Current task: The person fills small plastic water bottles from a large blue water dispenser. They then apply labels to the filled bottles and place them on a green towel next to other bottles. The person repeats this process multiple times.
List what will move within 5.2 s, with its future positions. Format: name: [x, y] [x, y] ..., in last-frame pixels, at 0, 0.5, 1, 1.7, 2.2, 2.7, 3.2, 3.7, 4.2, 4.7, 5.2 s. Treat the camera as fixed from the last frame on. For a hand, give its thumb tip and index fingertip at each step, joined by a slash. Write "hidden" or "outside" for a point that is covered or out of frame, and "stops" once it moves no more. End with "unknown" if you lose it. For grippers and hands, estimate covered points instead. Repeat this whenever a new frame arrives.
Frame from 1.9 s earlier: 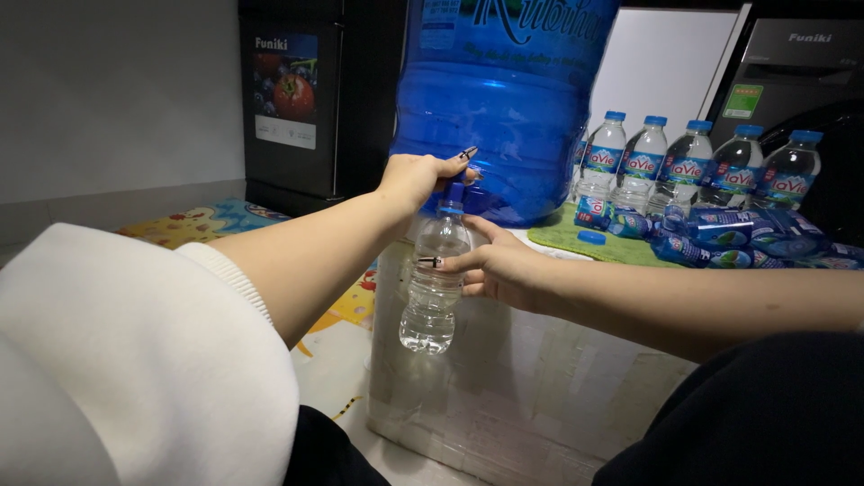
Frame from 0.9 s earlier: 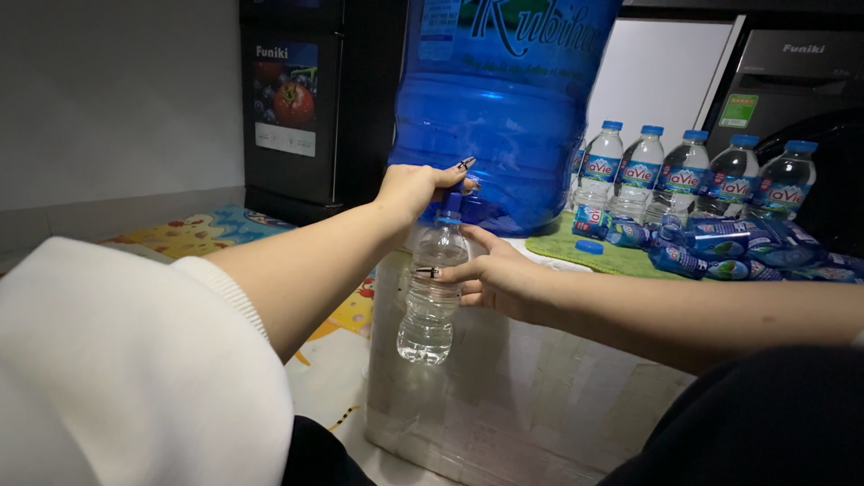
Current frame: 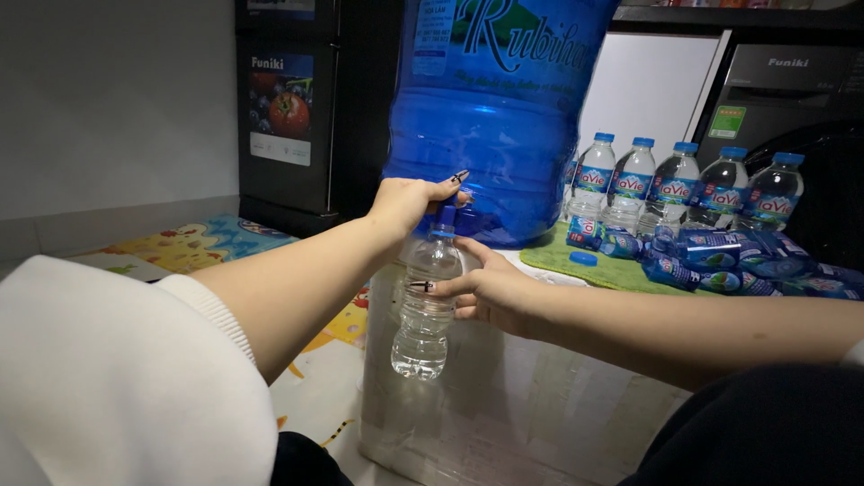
small clear plastic bottle: [428, 304] [429, 304] [431, 303] [429, 304] [428, 304] [425, 309] [456, 326] [546, 300] [534, 297] [520, 304] [510, 291]
blue bottle cap: [583, 258] [583, 258] [583, 258] [583, 258] [583, 258] [583, 258] [583, 258] [568, 238] [553, 219] [547, 224] [544, 206]
left hand: [474, 185]/[460, 195] [470, 184]/[461, 196] [474, 183]/[459, 194] [467, 184]/[456, 196] [475, 186]/[450, 193] [436, 162]/[443, 178] [514, 116]/[519, 131] [527, 256]/[535, 245] [567, 218]/[554, 207] [538, 222]/[573, 204] [553, 200]/[542, 209]
right hand: [426, 289]/[457, 238] [427, 289]/[457, 238] [429, 289]/[458, 239] [427, 290]/[458, 239] [429, 291]/[458, 240] [420, 297]/[448, 246] [468, 323]/[461, 270] [545, 293]/[566, 254] [531, 290]/[554, 254] [524, 299]/[530, 256] [517, 279]/[524, 249]

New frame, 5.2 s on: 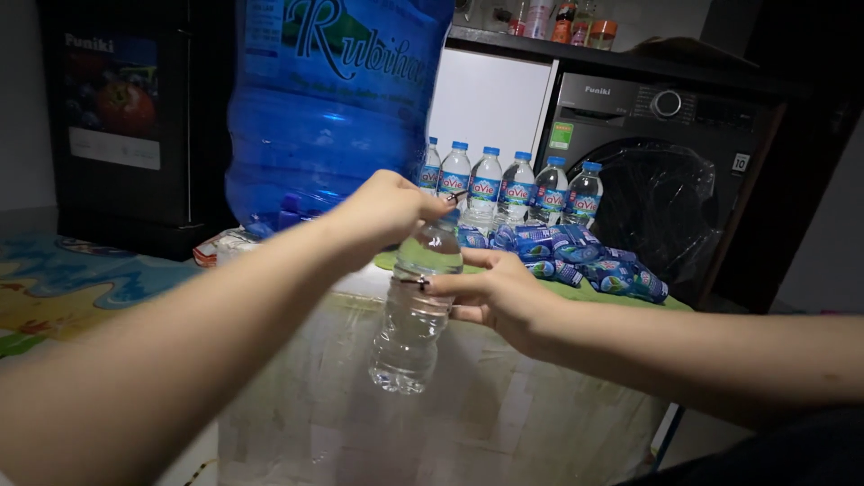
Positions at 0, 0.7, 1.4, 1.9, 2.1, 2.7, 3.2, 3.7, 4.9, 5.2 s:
small clear plastic bottle: [417, 304] [422, 295] [465, 185] [452, 208] [455, 195] stops
blue bottle cap: [444, 213] [434, 208] [494, 107] [463, 138] stops
blue LaVie bottle label: hidden hidden hidden hidden hidden [545, 226] [549, 206] [541, 192] [434, 286] [437, 262]
left hand: [453, 207]/[443, 216] [449, 214]/[432, 215] [488, 134]/[478, 121] [456, 195]/[436, 158] [481, 195]/[509, 146] [532, 235]/[520, 221] [531, 212]/[540, 190] [534, 173]/[516, 169] [430, 279]/[445, 234] [436, 241]/[438, 240]
right hand: [423, 291]/[427, 258] [424, 288]/[431, 252] [460, 167]/[480, 154] [443, 212]/[472, 172] [532, 182]/[534, 161] [578, 232]/[570, 225] [568, 212]/[562, 216] [551, 194]/[559, 186] [466, 251]/[454, 256] [468, 240]/[465, 248]

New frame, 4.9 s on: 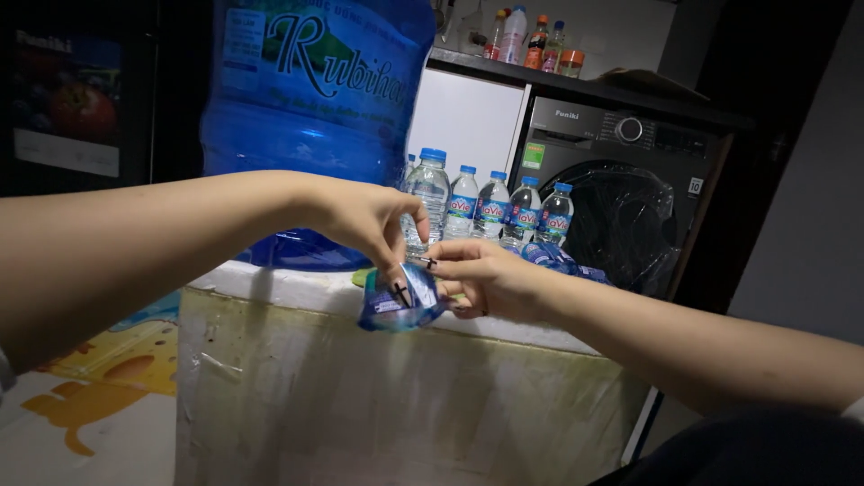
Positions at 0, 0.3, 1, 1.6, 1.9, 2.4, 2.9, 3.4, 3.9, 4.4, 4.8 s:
small clear plastic bottle: [427, 203] [427, 203] [427, 203] [427, 203] [421, 217] [408, 247] [407, 261] [405, 262] [372, 254] [374, 256] [386, 266]
blue bottle cap: [433, 155] [433, 155] [433, 155] [433, 155] [432, 154] [425, 172] [432, 183] [432, 181] [422, 176] [428, 173] [458, 180]
blue LaVie bottle label: [402, 300] [406, 276] [416, 251] [474, 304] [472, 294] [457, 270] [452, 266] [447, 256] [405, 221] [408, 222] [424, 234]
left hand: [399, 293]/[415, 249] [405, 255]/[407, 254] [410, 226]/[413, 224] [386, 209]/[374, 208] [441, 228]/[399, 202] [397, 193]/[403, 219] [411, 219]/[437, 251] [425, 207]/[417, 232] [364, 198]/[389, 241] [365, 201]/[399, 249] [377, 241]/[424, 266]
right hand: [434, 265]/[424, 270] [437, 254]/[434, 262] [448, 240]/[444, 243] [497, 212]/[498, 219] [492, 222]/[490, 229] [453, 203]/[451, 206] [442, 211]/[446, 213] [437, 212]/[448, 212] [429, 227]/[439, 213] [427, 223]/[440, 200] [442, 245]/[413, 216]

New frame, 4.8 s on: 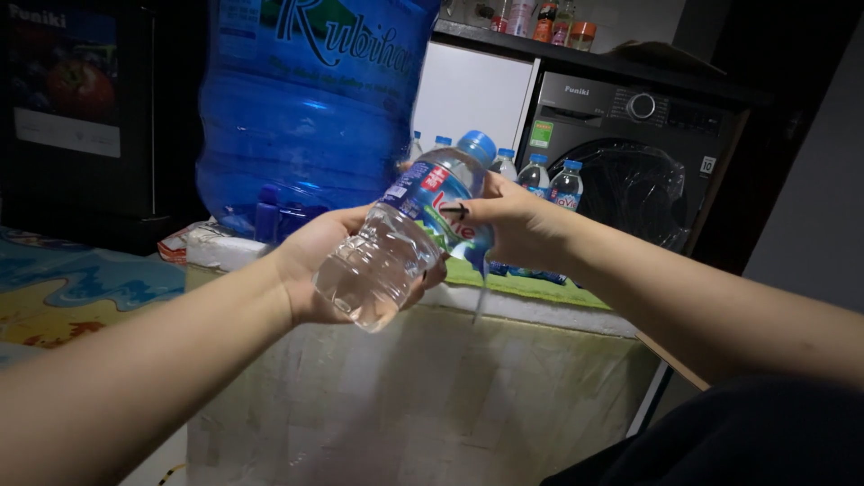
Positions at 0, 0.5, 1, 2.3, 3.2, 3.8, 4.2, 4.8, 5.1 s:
small clear plastic bottle: [402, 236] [400, 249] [416, 233] [367, 207] [387, 206] [391, 204] [393, 204] [395, 224] [398, 240]
blue bottle cap: [477, 147] [484, 171] [485, 175] [401, 114] [413, 109] [418, 105] [429, 106] [453, 145] [440, 158]
blue LaVie bottle label: [439, 205] [444, 225] [448, 227] [381, 179] [388, 175] [391, 174] [397, 167] [415, 192] [412, 214]
left hand: [390, 213]/[438, 239] [398, 221]/[432, 258] [413, 255]/[407, 223] [335, 195]/[363, 207] [331, 202]/[397, 213] [338, 210]/[411, 215] [336, 210]/[407, 210] [362, 219]/[433, 232] [348, 184]/[393, 209]
right hand: [459, 216]/[428, 187] [456, 231]/[434, 180] [438, 207]/[441, 195] [434, 198]/[438, 196] [426, 186]/[429, 194] [430, 183]/[435, 191] [426, 179]/[431, 194] [435, 188]/[411, 205] [428, 206]/[415, 212]

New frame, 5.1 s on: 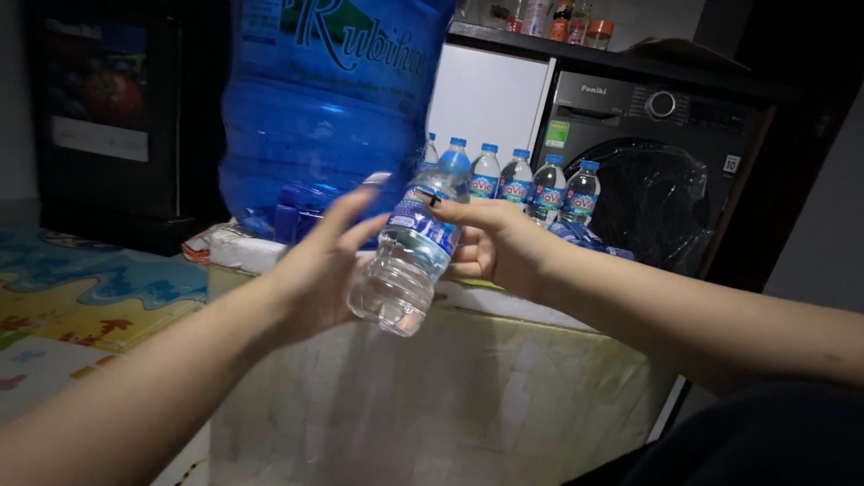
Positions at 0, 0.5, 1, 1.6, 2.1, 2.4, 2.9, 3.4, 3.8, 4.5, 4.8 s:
small clear plastic bottle: [414, 246] [412, 243] [414, 249] [422, 264] [429, 262] [433, 256] [494, 199] [507, 117] [464, 155] [440, 188] [447, 173]
blue bottle cap: [455, 165] [442, 161] [444, 163] [453, 179] [458, 175] [458, 173] [521, 112] [523, 48] [476, 106] [441, 152] [449, 138]
blue LaVie bottle label: [427, 220] [423, 211] [424, 214] [434, 231] [440, 227] [442, 220] [504, 162] [509, 103] [464, 149] [439, 189] [446, 173]
left hand: [365, 191]/[407, 216] [435, 232]/[414, 195] [443, 228]/[419, 199] [459, 224]/[427, 215] [466, 239]/[436, 212] [464, 223]/[447, 208] [458, 224]/[479, 232] [508, 175]/[473, 141] [462, 195]/[447, 183] [418, 192]/[416, 193] [402, 195]/[400, 197]
right hand: [442, 212]/[430, 218] [471, 154]/[432, 209] [442, 189]/[432, 211] [452, 206]/[447, 225] [456, 188]/[443, 218] [455, 196]/[448, 219] [543, 133]/[512, 135] [489, 149]/[506, 158] [454, 188]/[475, 182] [449, 205]/[458, 207] [453, 187]/[465, 192]

